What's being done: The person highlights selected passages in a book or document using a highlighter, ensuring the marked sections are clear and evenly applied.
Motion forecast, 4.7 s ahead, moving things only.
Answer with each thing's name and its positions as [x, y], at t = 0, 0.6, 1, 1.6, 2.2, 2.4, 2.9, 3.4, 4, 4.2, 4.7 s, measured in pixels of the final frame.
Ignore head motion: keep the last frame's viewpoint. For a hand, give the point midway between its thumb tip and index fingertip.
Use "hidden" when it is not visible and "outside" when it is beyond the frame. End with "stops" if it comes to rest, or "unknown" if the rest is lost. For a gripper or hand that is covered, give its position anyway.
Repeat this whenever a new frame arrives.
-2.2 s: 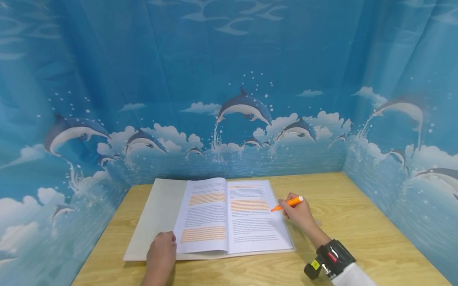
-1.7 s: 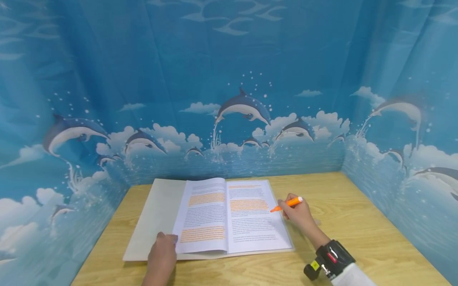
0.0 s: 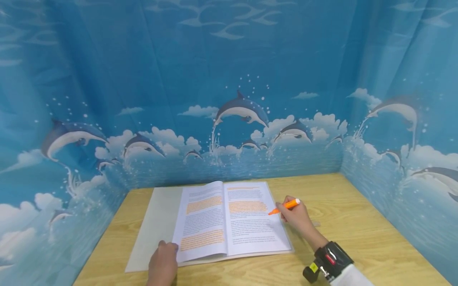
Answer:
orange highlighter: [286, 207] [285, 207] [286, 207] [285, 208] [285, 208] [285, 208] [285, 209] [285, 209] [283, 210] [279, 208] [273, 208]
left hand: [176, 250] [183, 248] [188, 249] [208, 251] [210, 247] [210, 249] [220, 243] [222, 244] [221, 244] [221, 243] [218, 241]
right hand: [279, 208] [279, 209] [280, 209] [279, 209] [279, 210] [279, 210] [279, 211] [279, 211] [276, 211] [272, 210] [267, 210]

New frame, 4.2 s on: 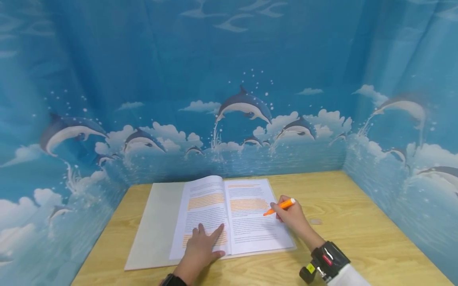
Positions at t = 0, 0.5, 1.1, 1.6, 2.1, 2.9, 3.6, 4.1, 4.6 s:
orange highlighter: [281, 207] [276, 206] [275, 206] [265, 203] [237, 192] [198, 198] [197, 201] stops
right hand: [274, 208] [269, 208] [269, 208] [258, 205] [231, 195] [193, 200] [192, 203] stops

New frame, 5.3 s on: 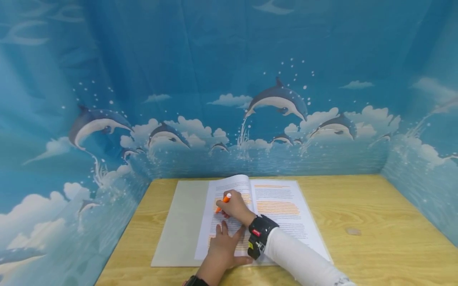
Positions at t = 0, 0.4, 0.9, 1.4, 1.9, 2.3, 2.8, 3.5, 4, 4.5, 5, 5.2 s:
orange highlighter: [225, 202] [227, 201] [231, 201] [234, 202] [236, 203] [239, 203] [242, 202] [243, 202] [244, 202] [245, 201] [249, 198] [248, 198]
right hand: [220, 204] [222, 204] [226, 204] [230, 204] [232, 206] [236, 206] [238, 206] [240, 205] [241, 205] [242, 204] [245, 199] [243, 199]

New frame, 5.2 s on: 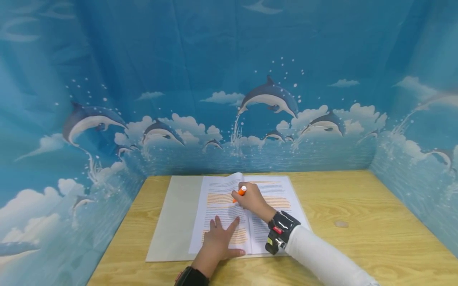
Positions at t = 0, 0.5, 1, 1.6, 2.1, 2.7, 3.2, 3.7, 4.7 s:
orange highlighter: [240, 193] [248, 189] [272, 193] [282, 200] [286, 202] [288, 202] [282, 203] [267, 206] [264, 210]
left hand: [240, 237] [238, 236] [238, 236] [237, 238] [238, 239] [262, 244] [262, 253] [261, 242] [259, 242]
right hand: [236, 195] [242, 191] [265, 195] [274, 201] [279, 203] [281, 203] [274, 204] [261, 207] [261, 212]

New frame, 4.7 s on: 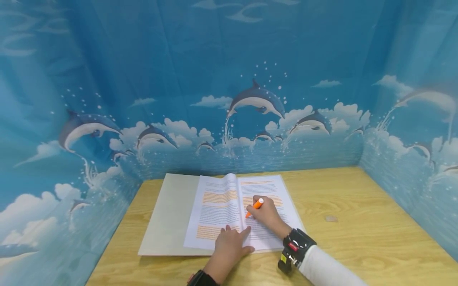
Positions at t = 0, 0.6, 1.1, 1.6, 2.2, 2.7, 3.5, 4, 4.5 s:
orange highlighter: [255, 207] [256, 207] [256, 207] [255, 207] [257, 208] [265, 207] [275, 207] [281, 206] [287, 205]
right hand: [252, 209] [251, 210] [252, 209] [251, 210] [253, 210] [261, 210] [271, 210] [277, 209] [283, 209]

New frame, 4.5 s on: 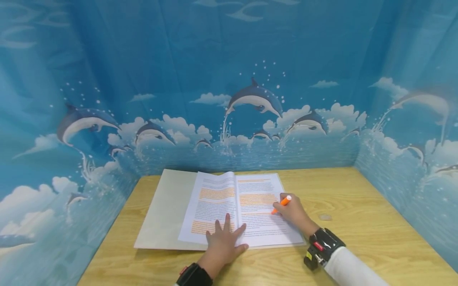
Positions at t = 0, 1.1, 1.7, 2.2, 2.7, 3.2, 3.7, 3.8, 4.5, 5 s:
orange highlighter: [283, 203] [292, 203] [274, 201] [251, 204] [251, 205] [252, 205] [254, 206] [255, 205] [261, 205] [268, 205]
right hand: [278, 207] [288, 206] [268, 203] [246, 208] [246, 208] [247, 209] [250, 209] [251, 209] [257, 209] [264, 209]

